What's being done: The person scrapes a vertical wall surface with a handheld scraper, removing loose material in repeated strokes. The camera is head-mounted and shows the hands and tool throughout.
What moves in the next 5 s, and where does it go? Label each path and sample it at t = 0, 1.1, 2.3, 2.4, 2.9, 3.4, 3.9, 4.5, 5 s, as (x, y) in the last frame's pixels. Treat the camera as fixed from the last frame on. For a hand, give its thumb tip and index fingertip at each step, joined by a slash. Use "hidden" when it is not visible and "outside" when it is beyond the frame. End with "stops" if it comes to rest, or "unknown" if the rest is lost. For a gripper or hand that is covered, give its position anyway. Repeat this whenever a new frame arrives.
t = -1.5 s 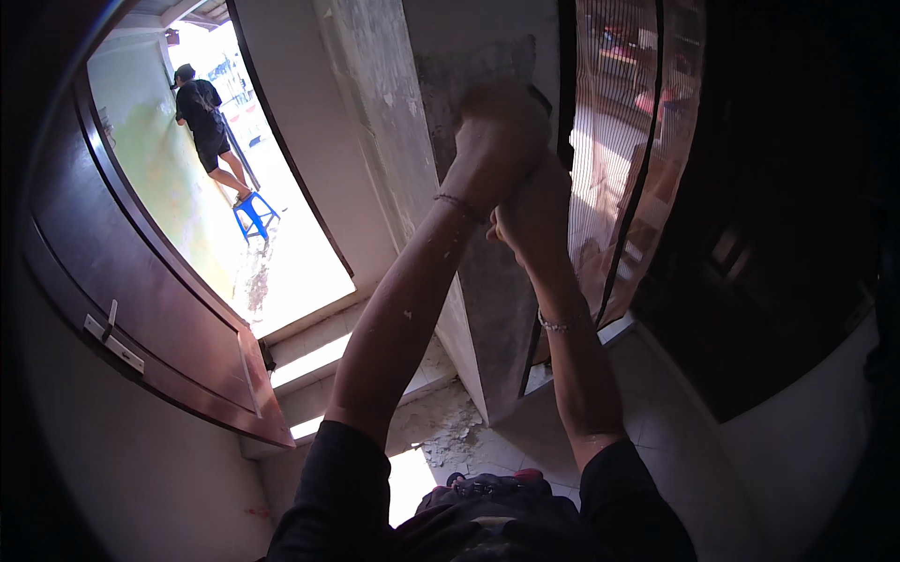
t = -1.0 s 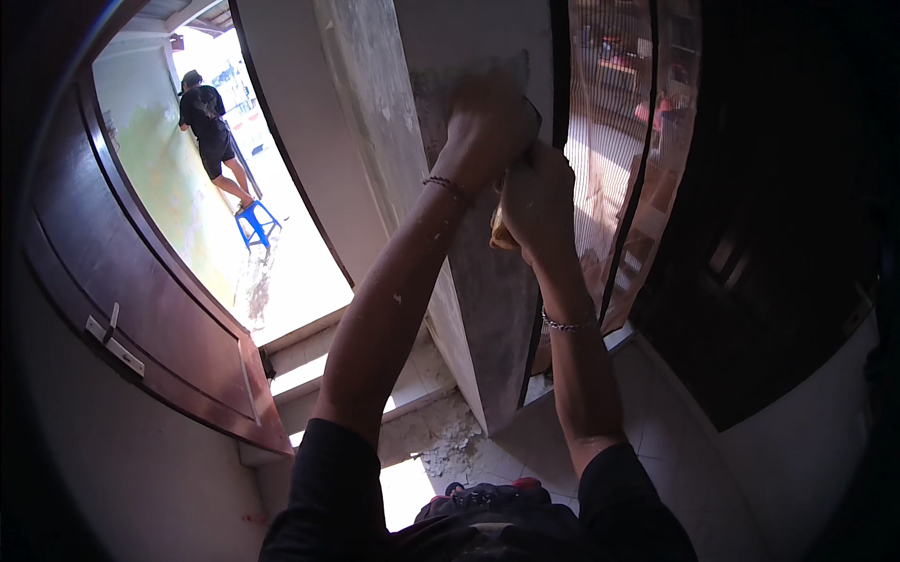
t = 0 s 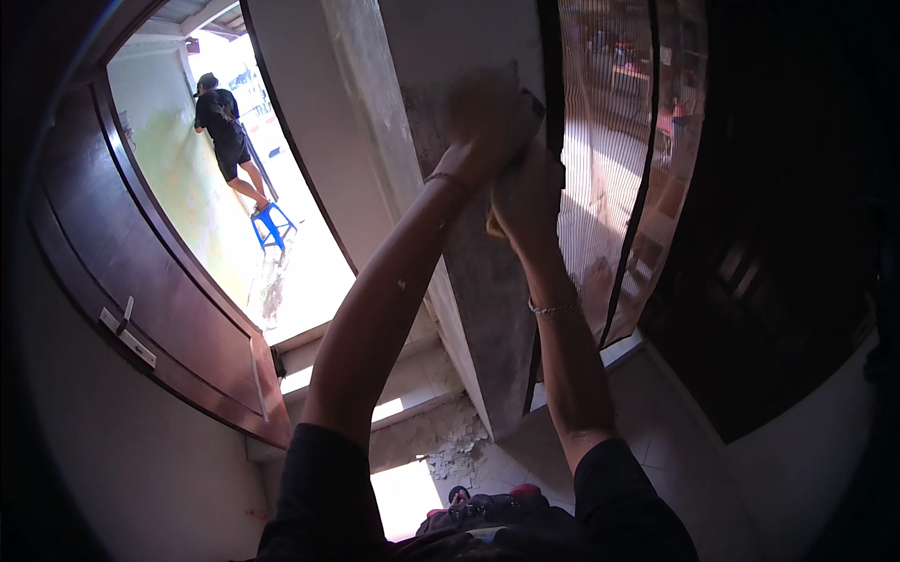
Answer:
metal scraper with wooden handle: (513, 160) (510, 136) (516, 130) (518, 130) (523, 125) (534, 109) (517, 139) (527, 130) (528, 133)
left hand: (529, 108)/(507, 109) (526, 91)/(501, 103) (522, 81)/(504, 97) (524, 79)/(506, 100) (526, 76)/(508, 93) (531, 57)/(512, 75) (508, 89)/(516, 109) (518, 81)/(524, 106) (519, 77)/(516, 98)
right hand: (496, 151)/(501, 150) (502, 160)/(505, 149) (509, 151)/(514, 140) (507, 149)/(513, 142) (516, 146)/(517, 129) (532, 134)/(541, 100) (527, 177)/(520, 140) (534, 160)/(532, 122) (534, 160)/(533, 127)

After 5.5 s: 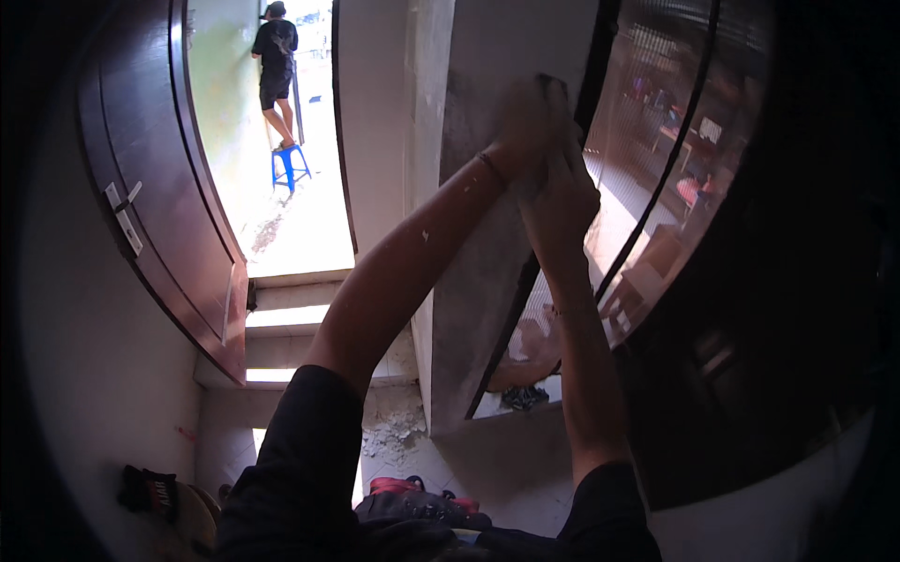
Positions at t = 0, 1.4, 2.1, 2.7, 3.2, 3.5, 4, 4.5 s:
metal scraper with wooden handle: (550, 140) (552, 147) (551, 143) (547, 130) (545, 140) (555, 117) (536, 160) (531, 154)
left hand: (559, 86)/(554, 106) (549, 138)/(563, 114) (547, 137)/(563, 111) (541, 127)/(554, 98) (543, 133)/(556, 110) (553, 115)/(561, 91) (542, 146)/(546, 128) (528, 141)/(535, 123)
right hand: (543, 162)/(553, 133) (544, 175)/(549, 140) (545, 174)/(553, 143) (534, 162)/(547, 130) (531, 168)/(547, 136) (546, 147)/(551, 119) (531, 182)/(543, 153) (526, 180)/(541, 150)

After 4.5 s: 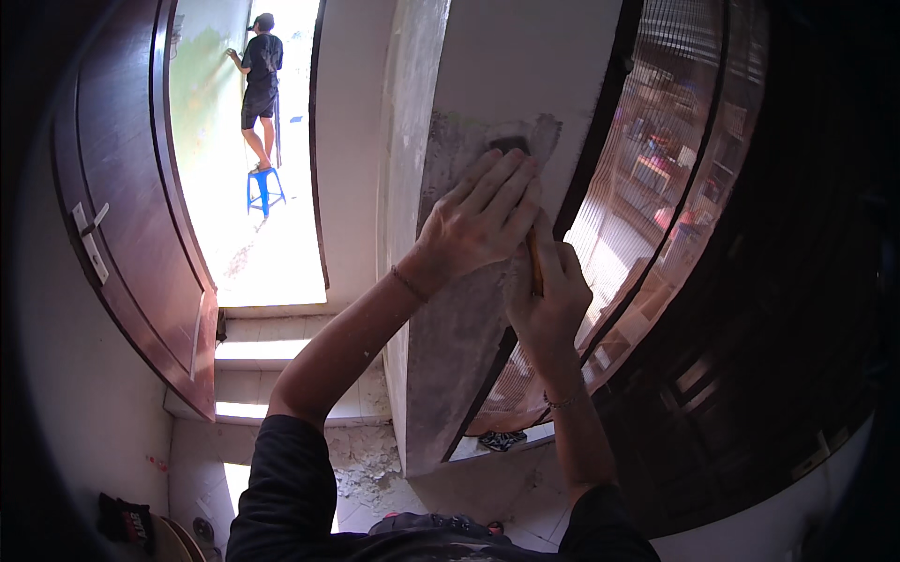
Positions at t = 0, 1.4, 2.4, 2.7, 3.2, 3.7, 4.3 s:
metal scraper with wooden handle: (526, 218) (535, 176) (515, 189) (503, 207) (495, 212) (494, 218) (495, 222)
left hand: (523, 201)/(533, 180) (522, 169)/(547, 135) (513, 176)/(540, 140) (496, 200)/(511, 173) (494, 195)/(509, 169) (491, 190)/(507, 168) (502, 192)/(518, 169)
right hand: (518, 249)/(537, 213) (536, 219)/(540, 197) (512, 225)/(518, 200) (503, 253)/(508, 225) (495, 253)/(500, 227) (491, 250)/(495, 218) (498, 252)/(501, 226)

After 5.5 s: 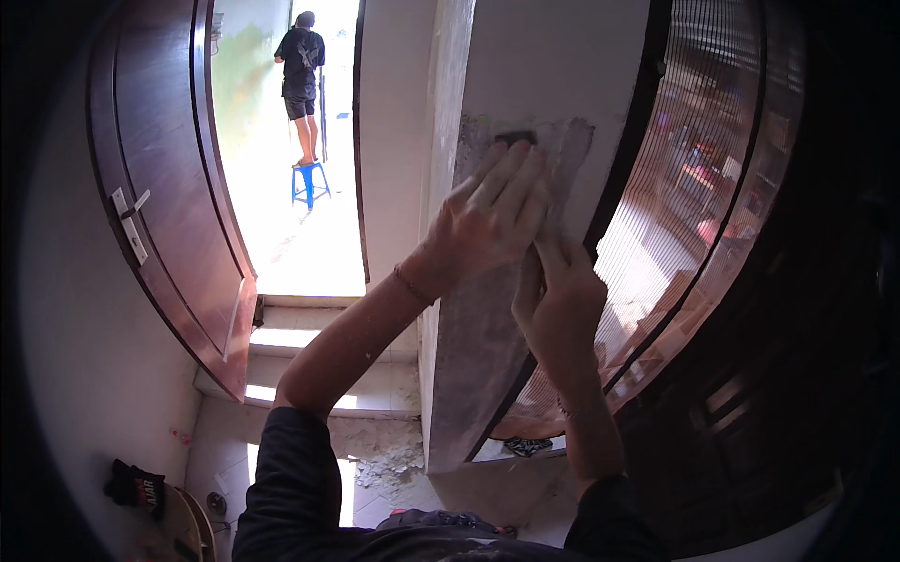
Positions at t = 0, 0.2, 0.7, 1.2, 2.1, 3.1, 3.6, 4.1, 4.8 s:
metal scraper with wooden handle: (532, 211) (531, 216) (540, 175) (536, 195) (546, 199) (553, 166) (551, 195) (557, 170) (544, 201)
left hand: (525, 193)/(540, 170) (529, 187)/(545, 163) (534, 172)/(548, 145) (533, 179)/(547, 156) (539, 184)/(552, 162) (544, 152)/(562, 125) (542, 169)/(554, 145) (552, 160)/(566, 133) (541, 185)/(551, 171)
right hand: (530, 251)/(534, 224) (531, 244)/(536, 217) (537, 221)/(541, 198) (537, 237)/(540, 216) (539, 241)/(547, 219) (548, 211)/(553, 188) (547, 219)/(556, 189) (548, 216)/(557, 193) (534, 234)/(544, 209)

